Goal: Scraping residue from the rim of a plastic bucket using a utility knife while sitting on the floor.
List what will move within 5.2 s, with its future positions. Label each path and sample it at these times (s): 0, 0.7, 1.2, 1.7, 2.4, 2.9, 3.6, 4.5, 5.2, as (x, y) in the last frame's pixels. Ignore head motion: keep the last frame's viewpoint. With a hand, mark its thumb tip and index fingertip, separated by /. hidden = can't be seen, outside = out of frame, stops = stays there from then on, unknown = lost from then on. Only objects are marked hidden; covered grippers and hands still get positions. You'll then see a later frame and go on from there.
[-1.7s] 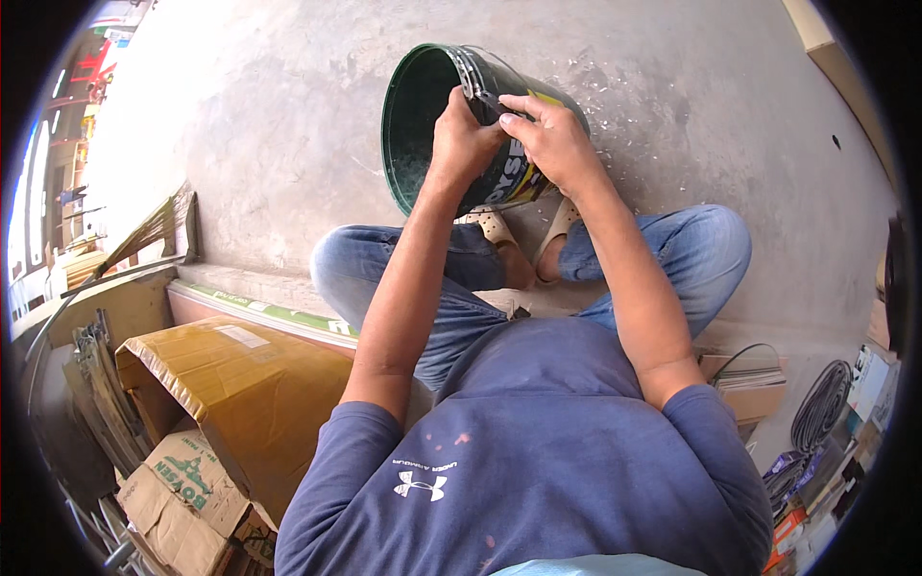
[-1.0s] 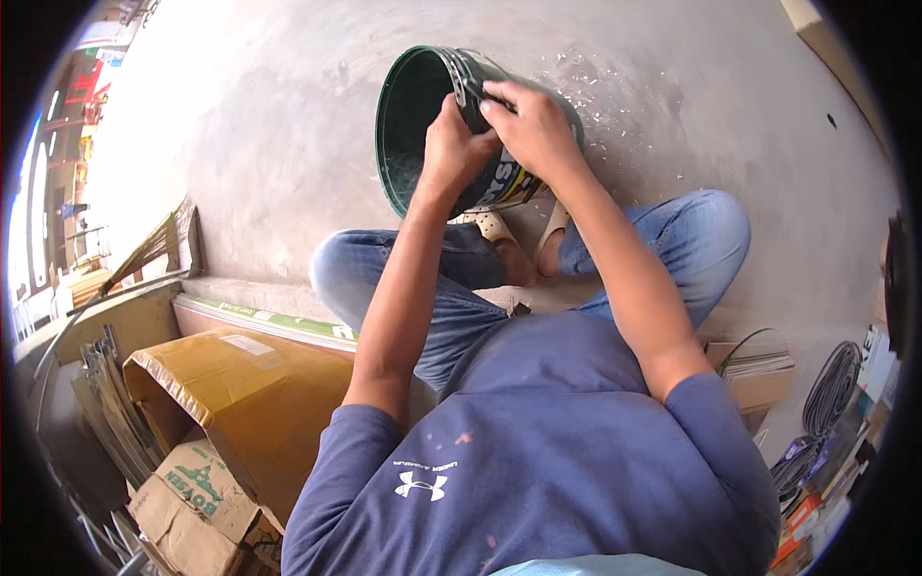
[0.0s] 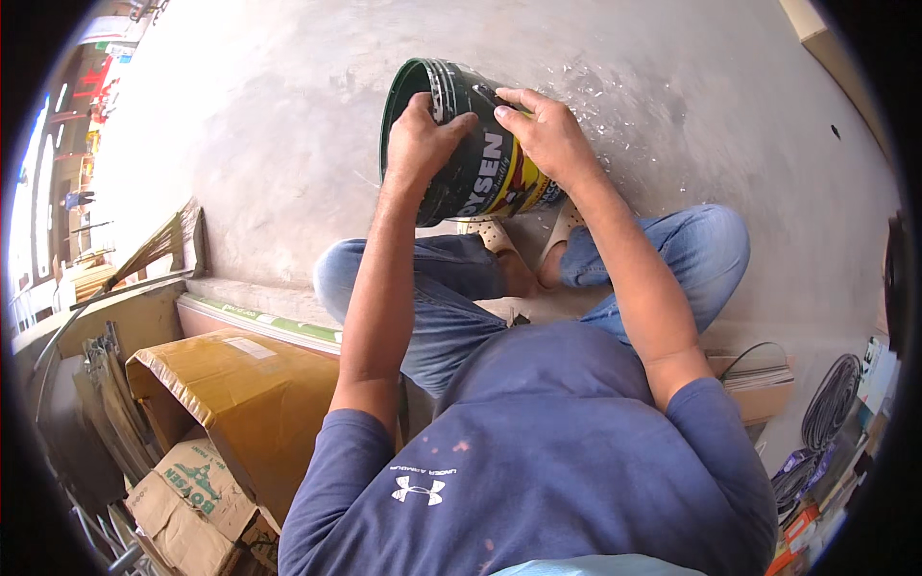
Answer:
dark green plastic bucket: (473, 144) (468, 141) (469, 157) (456, 160) (468, 151) (475, 152) stops
utility knife: (503, 104) (498, 101) (525, 107) (534, 121) (483, 130) (492, 115) (521, 138) (530, 149) (516, 107)
left hand: (475, 121)/(438, 112) (490, 146)/(468, 125) (506, 154)/(484, 134) (506, 145)/(480, 132) (477, 155)/(459, 137) (486, 159)/(468, 141) (474, 157)/(460, 140) (472, 157)/(459, 142) (485, 166)/(473, 148)
right hand: (502, 113)/(502, 96) (495, 107)/(497, 95) (519, 125)/(516, 115) (529, 129)/(527, 116) (490, 136)/(489, 122) (494, 124)/(494, 110) (519, 147)/(523, 128) (526, 151)/(528, 132) (515, 116)/(518, 101)

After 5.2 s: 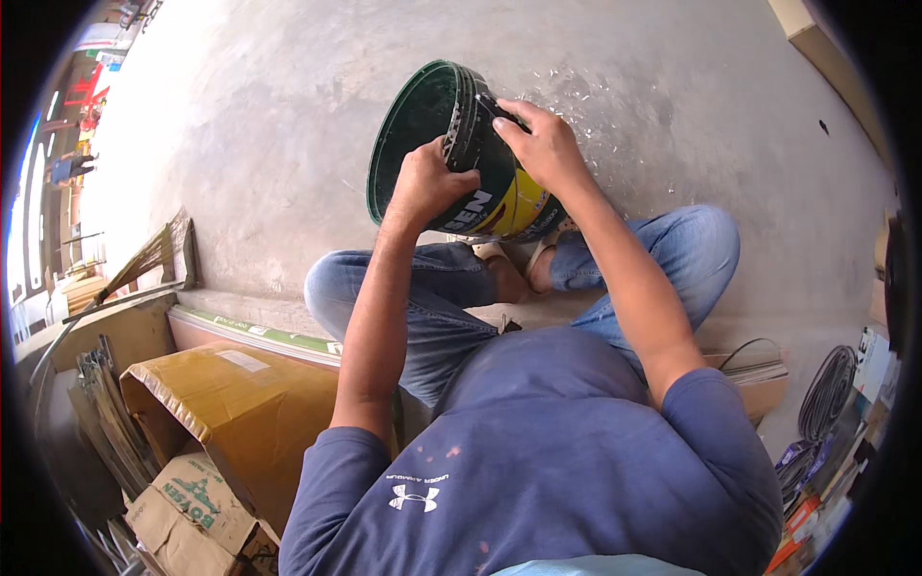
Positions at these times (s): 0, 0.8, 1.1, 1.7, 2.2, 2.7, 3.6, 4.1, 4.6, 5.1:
dark green plastic bucket: (462, 156) (464, 153) (459, 160) (456, 157) (463, 160) (456, 163) (457, 162) (459, 166) (454, 158) (459, 136)
utility knife: (503, 114) (516, 128) (527, 140) (484, 149) (492, 114) (485, 138) (476, 166) (478, 151) (478, 170) (528, 121)
left hand: (472, 175)/(460, 156) (485, 159)/(472, 146) (465, 154)/(450, 143) (482, 160)/(469, 138) (485, 167)/(473, 146) (452, 138)/(456, 146) (420, 117)/(451, 131) (447, 141)/(464, 148) (481, 172)/(470, 158) (528, 138)/(512, 128)
right hand: (501, 124)/(504, 108) (517, 141)/(522, 117) (520, 147)/(524, 122) (496, 153)/(495, 132) (495, 127)/(493, 115) (493, 151)/(491, 137) (485, 176)/(485, 159) (482, 161)/(483, 143) (478, 184)/(479, 151) (528, 140)/(531, 109)

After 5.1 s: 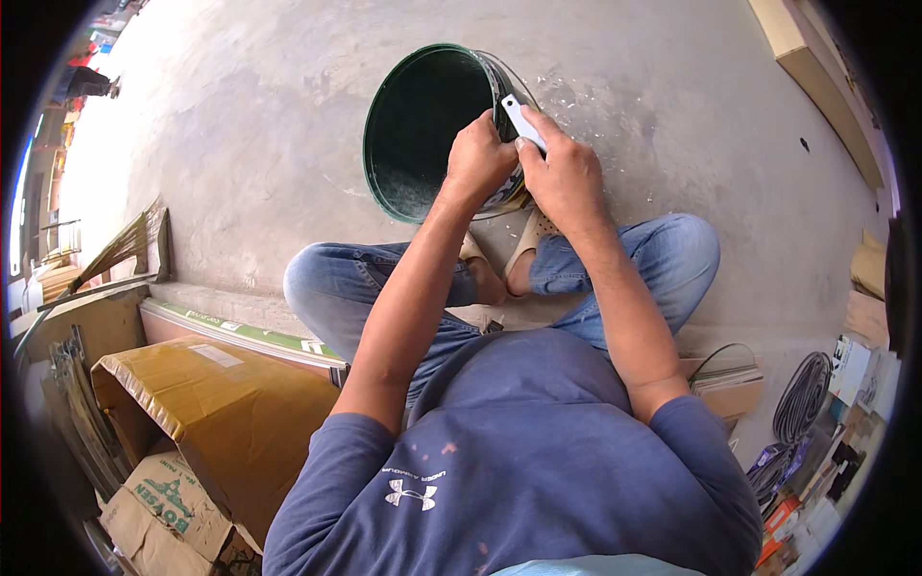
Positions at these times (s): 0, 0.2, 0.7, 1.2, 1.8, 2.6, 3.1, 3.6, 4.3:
dark green plastic bucket: (451, 134) (451, 131) (441, 145) (442, 153) (447, 150) stops
utility knife: (523, 122) (525, 116) (481, 108) (498, 126) (491, 125) (491, 130) (497, 102) (499, 114) (484, 123)
left hand: (519, 140)/(503, 130) (526, 133)/(509, 126) (501, 133)/(483, 127) (485, 160)/(465, 152) (499, 140)/(475, 120) (501, 137)/(477, 123) (509, 140)/(489, 132) (504, 137)/(486, 128) (494, 136)/(473, 123)
right hand: (521, 140)/(527, 111) (523, 133)/(527, 104) (493, 108)/(486, 102) (494, 141)/(500, 114) (496, 145)/(497, 113) (496, 149)/(498, 119) (493, 113)/(498, 90) (498, 128)/(502, 101) (486, 142)/(489, 115)

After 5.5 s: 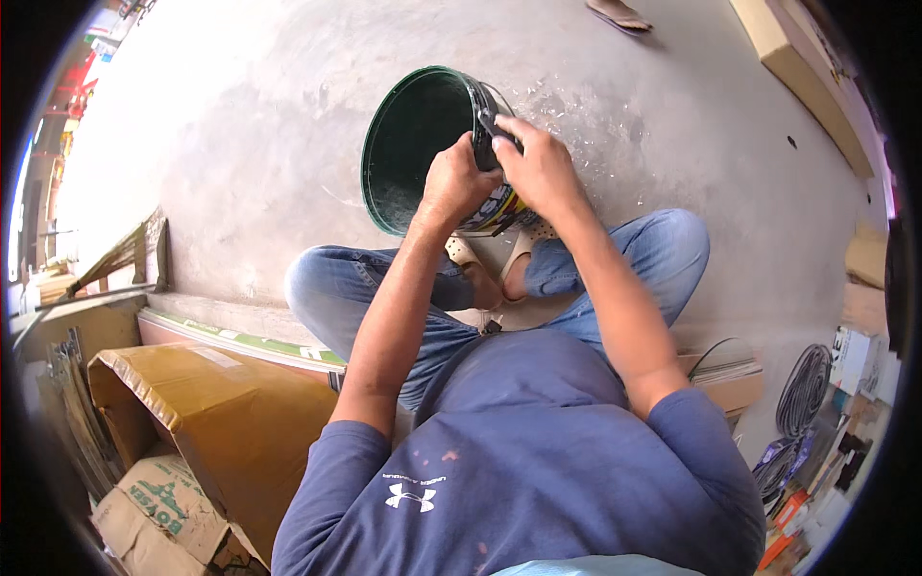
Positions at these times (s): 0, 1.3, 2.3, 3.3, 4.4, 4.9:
utility knife: (498, 130) (534, 144) (507, 128) (506, 140) (555, 159) (550, 171)
left hand: (507, 167)/(485, 150) (513, 192)/(497, 169) (507, 180)/(490, 161) (515, 172)/(494, 155) (523, 195)/(521, 175) (526, 194)/(520, 177)
right hand: (501, 138)/(504, 119) (528, 128)/(513, 121) (503, 140)/(505, 126) (511, 149)/(514, 131) (549, 163)/(554, 149) (548, 176)/(554, 162)

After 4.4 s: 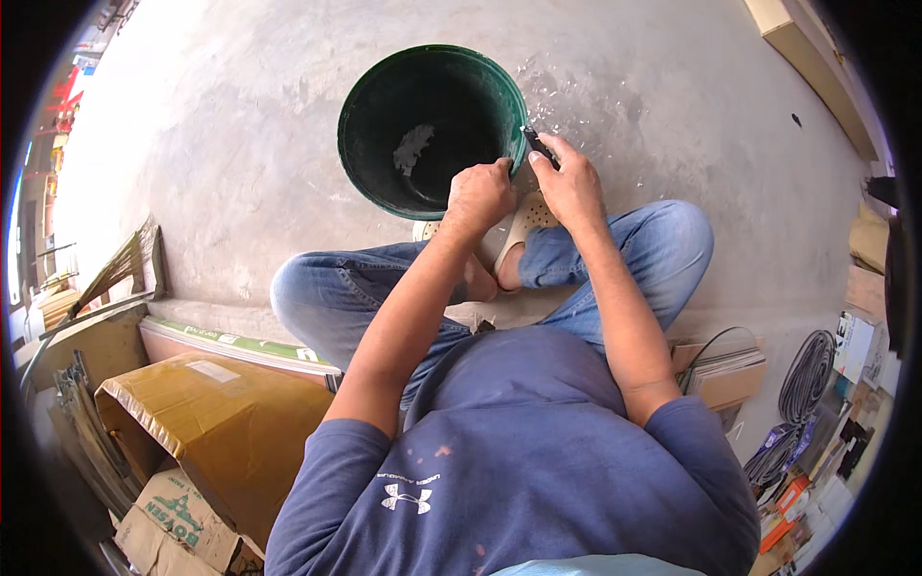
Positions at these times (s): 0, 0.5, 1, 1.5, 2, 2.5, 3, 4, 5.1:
dark green plastic bucket: (434, 132) (431, 132) (432, 134) (434, 133) (432, 132) (431, 134) (438, 132) (446, 152) (442, 146)
utility knife: (540, 147) (536, 160) (537, 140) (540, 146) (542, 149) (521, 157) (519, 159) (542, 100) (514, 127)
left hand: (509, 185)/(506, 163) (513, 184)/(506, 165) (509, 187)/(505, 165) (512, 186)/(508, 165) (507, 184)/(506, 172) (515, 187)/(505, 169) (510, 187)/(510, 156) (491, 171)/(482, 163) (480, 135)/(476, 115)
right hand: (534, 152)/(540, 135) (533, 166)/(541, 149) (534, 148)/(539, 139) (536, 155)/(539, 146) (537, 155)/(541, 144) (530, 165)/(531, 154) (525, 176)/(526, 159) (538, 110)/(542, 84) (511, 142)/(516, 116)

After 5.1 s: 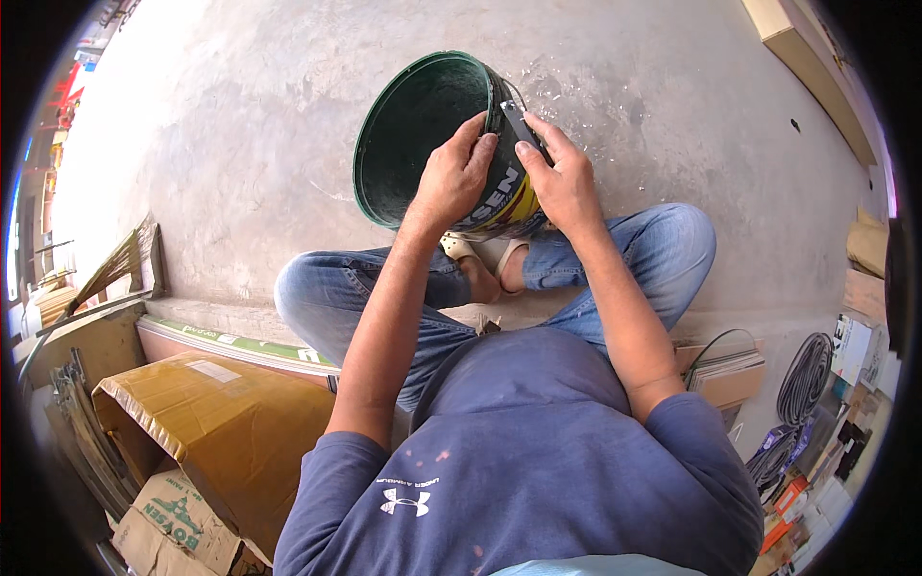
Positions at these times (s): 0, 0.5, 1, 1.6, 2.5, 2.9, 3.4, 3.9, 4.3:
dark green plastic bucket: (451, 147) (452, 148) (451, 152) (462, 151) (442, 165) (446, 165) stops
utility knife: (523, 130) (522, 130) (521, 132) (550, 125) (501, 143) (509, 139) (513, 135) (523, 142) (524, 144)
left hand: (490, 137)/(485, 117) (496, 147)/(493, 125) (515, 175)/(492, 130) (530, 191)/(520, 142) (505, 169)/(477, 127) (507, 176)/(470, 115) (509, 184)/(471, 119) (521, 183)/(494, 124) (517, 185)/(491, 122)
right hand: (520, 144)/(524, 118) (523, 146)/(528, 119) (521, 147)/(525, 116) (543, 134)/(550, 110) (503, 158)/(503, 133) (510, 155)/(509, 138) (514, 150)/(516, 127) (521, 157)/(523, 143) (519, 157)/(526, 138)

